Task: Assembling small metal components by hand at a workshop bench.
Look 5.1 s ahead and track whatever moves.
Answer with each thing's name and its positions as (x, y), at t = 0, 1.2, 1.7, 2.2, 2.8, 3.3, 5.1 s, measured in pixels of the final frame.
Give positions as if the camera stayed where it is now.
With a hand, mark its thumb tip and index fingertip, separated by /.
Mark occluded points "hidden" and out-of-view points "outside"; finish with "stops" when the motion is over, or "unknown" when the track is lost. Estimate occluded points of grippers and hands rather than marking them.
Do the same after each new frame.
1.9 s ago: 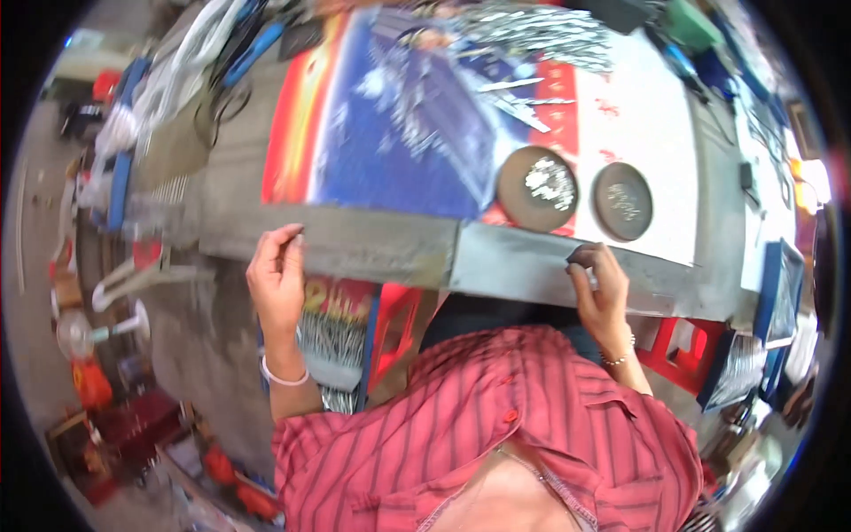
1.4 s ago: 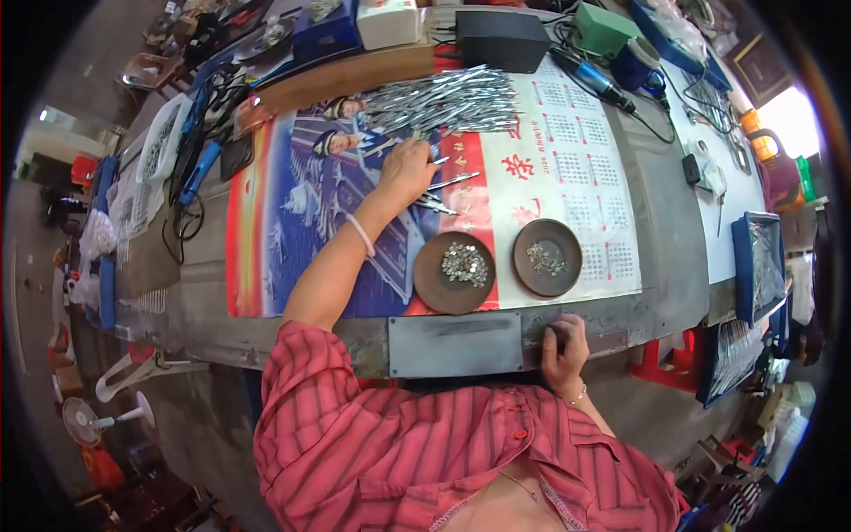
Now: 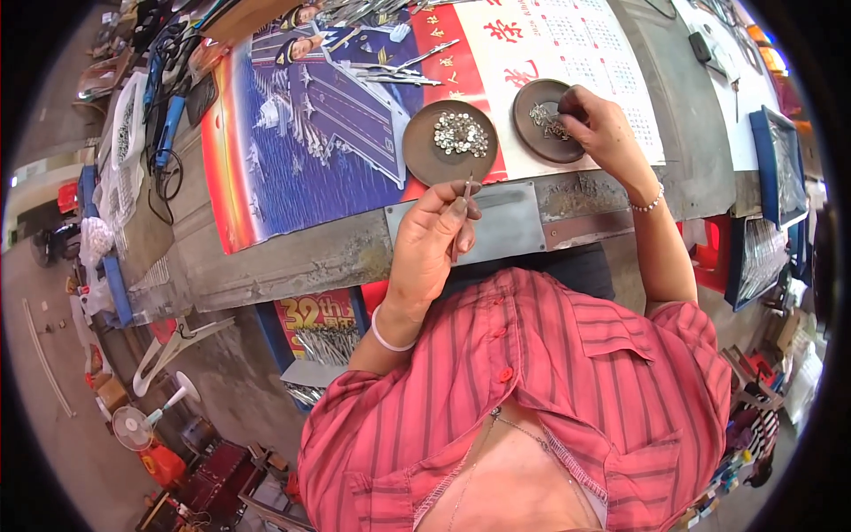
slim silver metal tool: (463, 206) (507, 242) (502, 244) (472, 204) (414, 222) (416, 213) (475, 222)
left hand: (458, 204)/(474, 188) (507, 244)/(507, 231) (509, 248)/(499, 238) (470, 213)/(476, 187) (418, 228)/(421, 211) (423, 216)/(426, 203) (484, 229)/(478, 203)
right hand: (567, 117)/(568, 109) (528, 217)/(515, 199) (519, 239)/(512, 222) (506, 232)/(485, 184) (477, 161)/(477, 156) (467, 194)/(471, 185) (482, 207)/(494, 200)

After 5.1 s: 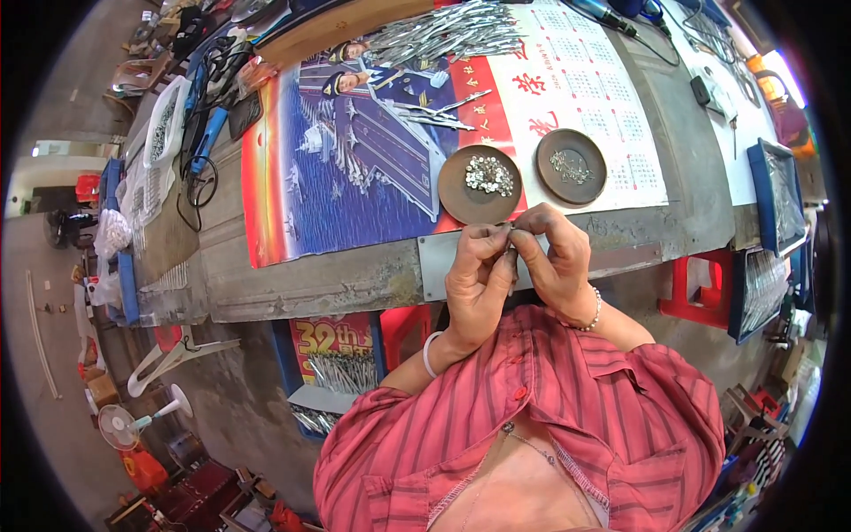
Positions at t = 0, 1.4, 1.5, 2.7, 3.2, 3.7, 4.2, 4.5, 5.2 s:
slim silver metal tool: (505, 249) (513, 258) (515, 258) (476, 248) (503, 245) (504, 258) (500, 257) (505, 258) (517, 266)
left hand: (510, 258)/(508, 233) (506, 269)/(508, 254) (505, 267)/(508, 253) (463, 260)/(485, 246) (504, 255)/(512, 240) (500, 271)/(502, 244) (497, 270)/(493, 244) (499, 274)/(497, 249) (512, 275)/(515, 239)
right hand: (511, 237)/(521, 231) (530, 236)/(564, 187) (540, 217)/(569, 179) (586, 238)/(596, 231) (558, 256)/(562, 247) (503, 258)/(515, 248) (504, 257)/(513, 249) (509, 261)/(515, 251) (527, 241)/(523, 242)

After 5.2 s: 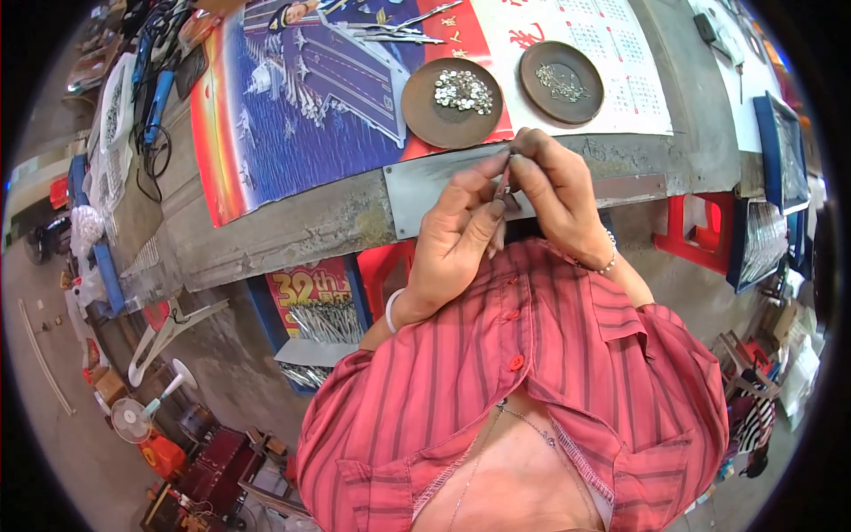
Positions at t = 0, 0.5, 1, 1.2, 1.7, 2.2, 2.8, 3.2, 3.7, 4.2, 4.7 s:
slim silver metal tool: (501, 193) (481, 184) (486, 201) (497, 201) (302, 289) hidden hidden hidden hidden hidden hidden
slim silver metal tool: (431, 13) hidden hidden hidden hidden hidden (441, 10) (436, 9) (467, 160) (470, 164) (513, 155)
left hand: (495, 205)/(497, 160) (476, 203)/(471, 175) (482, 214)/(477, 170) (489, 224)/(489, 187) (313, 295)/(307, 287) (283, 316)/(279, 309) (439, 19)/(429, 9) (449, 28)/(440, 18) (501, 163)/(477, 137) (470, 183)/(479, 156) (509, 169)/(515, 154)
right hand: (512, 162)/(508, 164) (478, 195)/(488, 184) (500, 182)/(494, 171) (510, 184)/(504, 174) (431, 200)/(430, 195) (474, 198)/(474, 200) (584, 198)/(586, 196) (580, 88)/(580, 70) (562, 66)/(554, 52) (569, 70)/(575, 70) (581, 64)/(571, 62)

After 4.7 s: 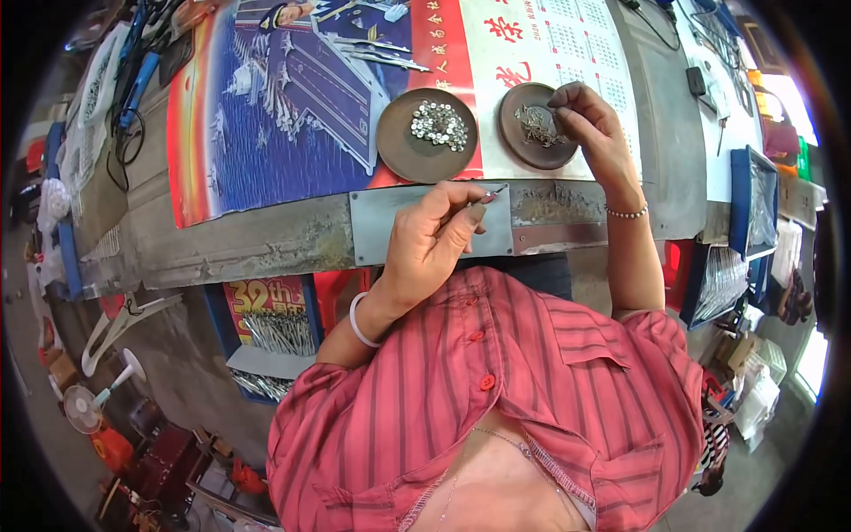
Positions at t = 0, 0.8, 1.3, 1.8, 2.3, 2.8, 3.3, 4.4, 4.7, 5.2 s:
slim silver metal tool: (481, 201) (493, 232) (490, 237) (481, 248) (466, 240) (453, 232) (442, 225) (410, 211) (410, 209) (436, 205)
left hand: (475, 212)/(483, 197) (490, 237)/(486, 222) (484, 242)/(477, 229) (480, 256)/(471, 241) (453, 240)/(449, 223) (463, 252)/(453, 249) (437, 233)/(432, 220) (415, 216)/(418, 204) (414, 215)/(418, 202) (432, 216)/(440, 192)
right hand: (563, 110)/(554, 106) (511, 212)/(507, 194) (503, 218)/(493, 202) (493, 242)/(494, 219) (474, 248)/(466, 231) (492, 213)/(493, 214) (462, 241)/(457, 218) (471, 176)/(464, 153) (471, 173)/(466, 159) (451, 219)/(458, 206)

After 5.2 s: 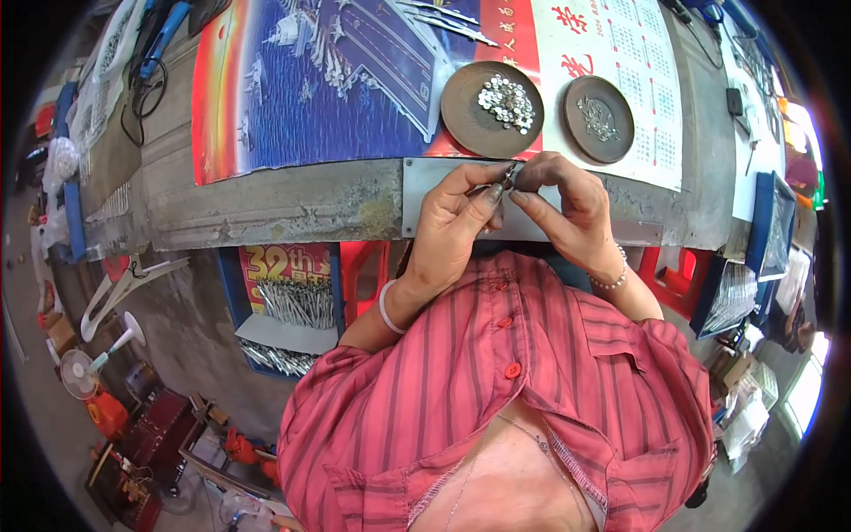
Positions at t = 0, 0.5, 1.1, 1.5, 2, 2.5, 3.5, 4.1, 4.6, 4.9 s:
slim silver metal tool: (503, 184) (527, 199) (528, 199) (530, 194) (524, 196) (524, 188) (526, 183) (506, 222) (508, 237) (514, 239)
left hand: (497, 194)/(507, 171) (519, 212)/(529, 188) (526, 212)/(533, 186) (524, 214)/(526, 185) (512, 215)/(514, 194) (512, 195)/(527, 184) (511, 192)/(526, 185) (498, 214)/(526, 201) (499, 224)/(523, 221) (501, 229)/(523, 225)
right hand: (517, 200)/(526, 187) (539, 199)/(543, 186) (535, 183)/(541, 180) (563, 145)/(618, 108) (525, 176)/(587, 118) (603, 191)/(613, 187) (591, 191)/(598, 191) (555, 205)/(556, 198) (536, 204)/(532, 207) (536, 214)/(536, 201)

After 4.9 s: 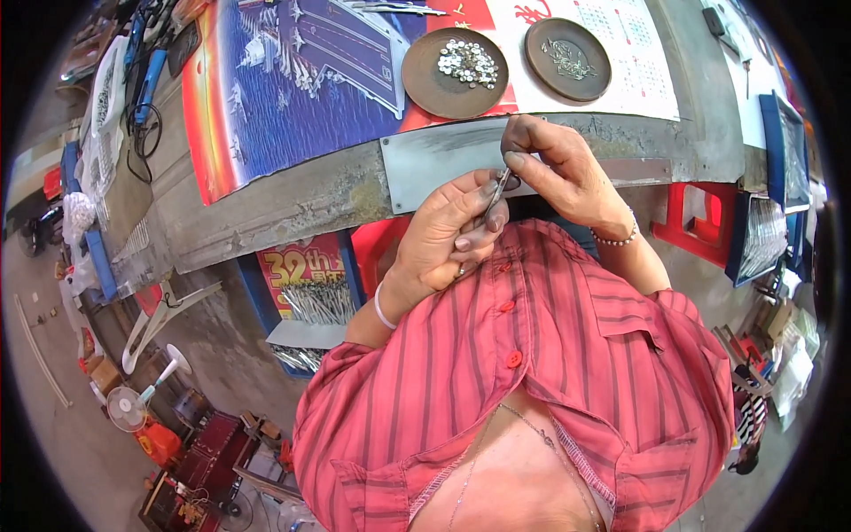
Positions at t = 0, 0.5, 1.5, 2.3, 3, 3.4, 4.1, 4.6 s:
slim silver metal tool: (496, 194) (497, 186) (495, 150) (488, 169) (492, 178) (485, 170) (521, 135) (499, 146)
left hand: (480, 186)/(504, 179) (483, 176)/(507, 172) (479, 156)/(491, 130) (473, 163)/(499, 147) (478, 166)/(504, 158) (473, 160)/(501, 150) (502, 147)/(522, 137) (476, 157)/(500, 143)
right hand: (511, 163)/(512, 151) (510, 160)/(513, 151) (510, 114)/(505, 119) (498, 129)/(505, 134) (502, 143)/(507, 143) (501, 132)/(502, 140) (575, 154)/(581, 152) (576, 154)/(584, 156)

